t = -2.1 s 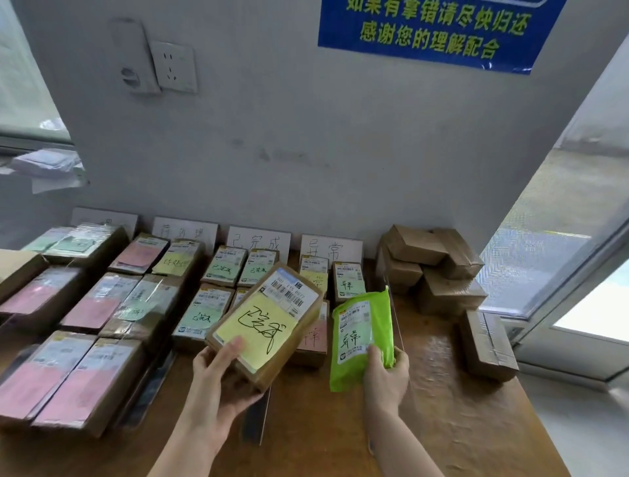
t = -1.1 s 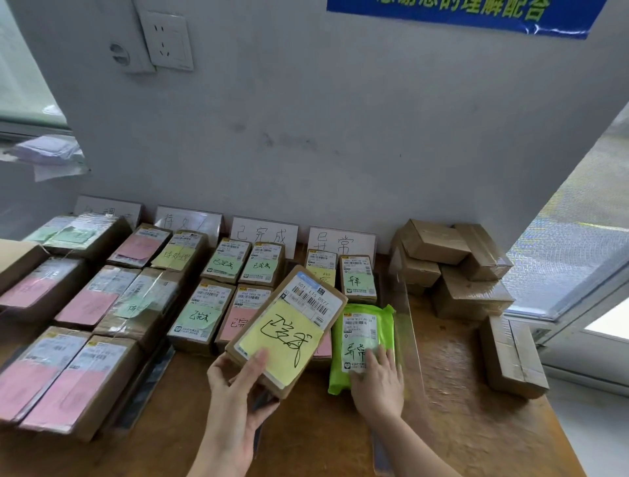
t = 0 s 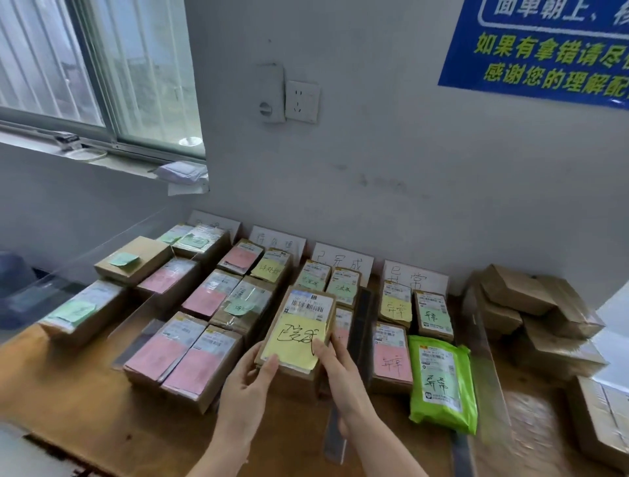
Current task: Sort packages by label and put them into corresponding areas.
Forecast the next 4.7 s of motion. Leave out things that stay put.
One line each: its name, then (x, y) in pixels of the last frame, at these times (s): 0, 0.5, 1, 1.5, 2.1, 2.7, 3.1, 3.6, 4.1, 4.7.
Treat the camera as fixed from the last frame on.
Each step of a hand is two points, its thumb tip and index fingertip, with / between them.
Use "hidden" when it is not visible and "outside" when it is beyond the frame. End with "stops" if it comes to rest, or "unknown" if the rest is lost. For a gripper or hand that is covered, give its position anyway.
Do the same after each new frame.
box with yellow 已完成 note: (298, 334) (268, 367) (263, 364) stops
box with green 待处理 note: (517, 289) (517, 289) (517, 289) (517, 289) (517, 289) (517, 289) (519, 287) (508, 291) (576, 347) (622, 377)
box with yellow 异常 note: (604, 423) (604, 423) (604, 423) (604, 423) (604, 423) (604, 423) (606, 414) (608, 418) (628, 387) outside
left hand: (280, 354)/(273, 341) (243, 382)/(236, 348) (243, 384)/(245, 345) (326, 367)/(332, 333) (556, 439)/(541, 392) (577, 363)/(563, 340) (535, 309)/(532, 284) (527, 314)/(510, 273) (581, 334)/(584, 355) outside/(595, 361)
right hand: (311, 341)/(322, 328) (274, 382)/(283, 372) (268, 377)/(288, 361) (359, 383)/(375, 360) outside/(617, 463) outside (594, 410)/outside (602, 412)/(621, 409) outside/(625, 405) outside

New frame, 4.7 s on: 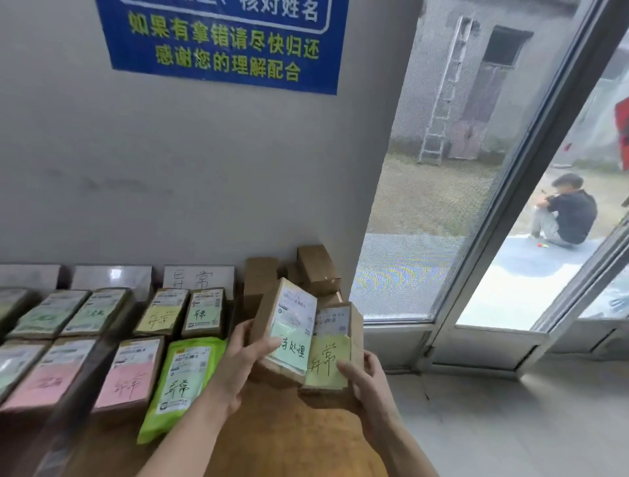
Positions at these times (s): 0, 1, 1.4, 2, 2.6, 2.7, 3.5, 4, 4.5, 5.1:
box with green 待处理 note: (285, 329) (101, 415) (9, 452) outside outside outside outside outside outside outside
box with yellow 异常 note: (332, 352) (170, 398) (89, 453) outside (84, 468) stops
left hand: (287, 343)/(268, 321) (30, 462)/(49, 438) outside outside outside outside outside outside outside outside
right hand: (330, 364)/(343, 350) (165, 438)/(194, 399) outside/(119, 460) outside outside outside outside outside outside outside

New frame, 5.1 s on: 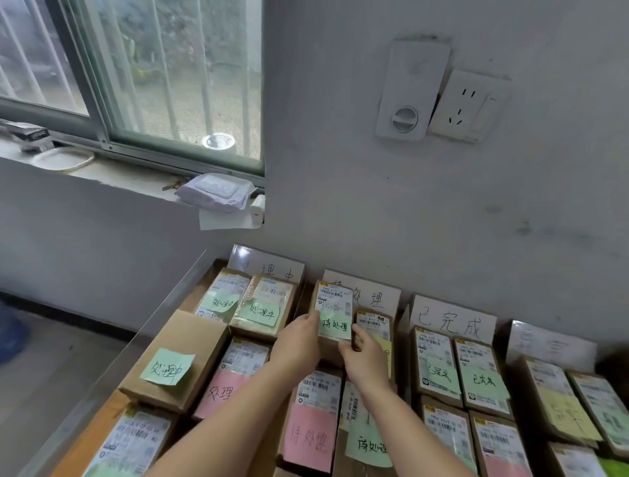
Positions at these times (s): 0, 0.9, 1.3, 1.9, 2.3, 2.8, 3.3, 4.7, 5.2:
left hand: (310, 339)/(317, 310) (377, 357)/(383, 329) (551, 463)/(554, 441) outside outside outside outside outside outside
right hand: (344, 339)/(350, 320) (422, 387)/(433, 351) outside outside outside outside outside outside outside

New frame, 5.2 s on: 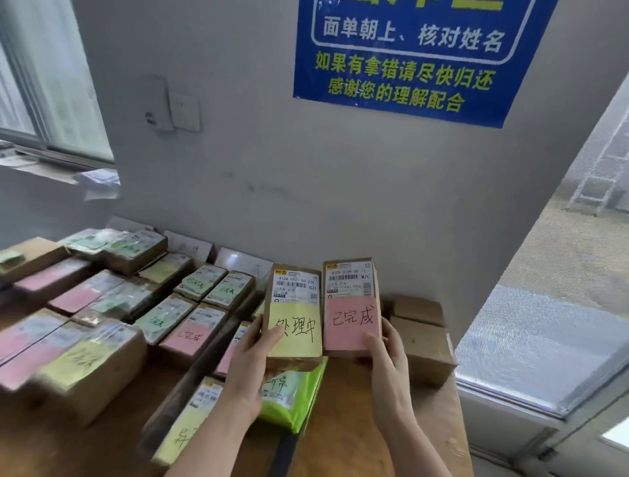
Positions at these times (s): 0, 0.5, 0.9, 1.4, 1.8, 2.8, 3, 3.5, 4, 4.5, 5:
box with yellow 处理中 note: (294, 317) (178, 340) (97, 355) (58, 345) (52, 346) (14, 321) outside outside outside outside outside
box with pink 已完成 note: (351, 307) (237, 336) (163, 348) (133, 353) (131, 393) stops
left hand: (284, 330)/(283, 315) (148, 357)/(157, 335) (62, 368)/(75, 355) (19, 353)/(34, 344) (12, 353)/(36, 341) outside/(2, 320) outside outside outside outside outside
right hand: (363, 334)/(372, 313) (225, 361)/(243, 348) (154, 364)/(177, 356) (113, 368)/(151, 368) (112, 404)/(150, 409) outside/(41, 304) outside outside outside outside outside

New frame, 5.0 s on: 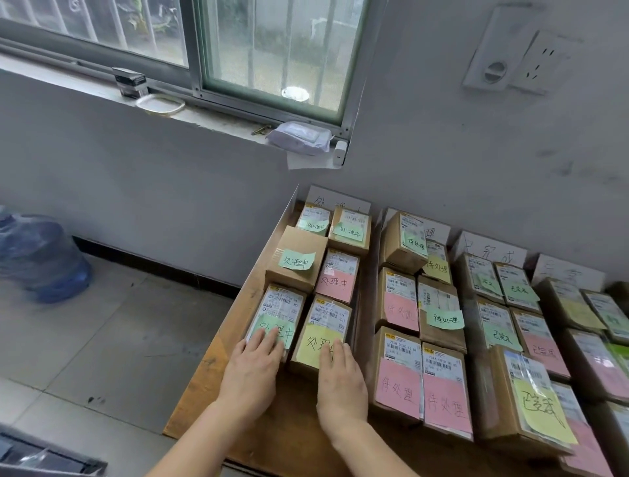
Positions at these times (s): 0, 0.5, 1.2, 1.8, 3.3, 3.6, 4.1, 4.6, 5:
box with yellow 处理中 note: (321, 334) (334, 335) stops
left hand: (273, 358)/(287, 327) (354, 329)/(358, 303) outside outside outside outside outside outside outside
right hand: (328, 378)/(328, 332) (380, 344)/(385, 312) outside outside outside outside outside outside outside

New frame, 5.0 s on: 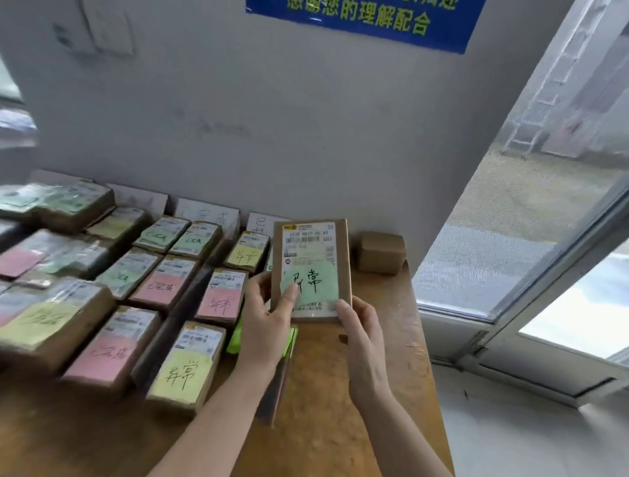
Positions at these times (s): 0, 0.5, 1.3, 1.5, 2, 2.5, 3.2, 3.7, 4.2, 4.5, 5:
box with green 异常 note: (311, 270) (236, 330) (245, 380) (248, 377) (248, 388) (248, 388) hidden hidden hidden hidden hidden
left hand: (296, 283)/(281, 271) (204, 354)/(197, 331) (209, 412)/(203, 367) (212, 407)/(207, 364) (227, 364)/(239, 339) (316, 318)/(315, 299) (361, 270)/(355, 259) (356, 262)/(342, 249) (354, 275)/(344, 254) stops
right hand: (337, 306)/(340, 296) (251, 378)/(266, 362) (246, 433)/(268, 398) (252, 428)/(262, 405) (299, 414)/(311, 397) (365, 351)/(370, 337) (395, 283)/(398, 276) (372, 260)/(379, 237) (375, 246)/(391, 235) (375, 252)/(384, 249) (373, 244)/(378, 234)

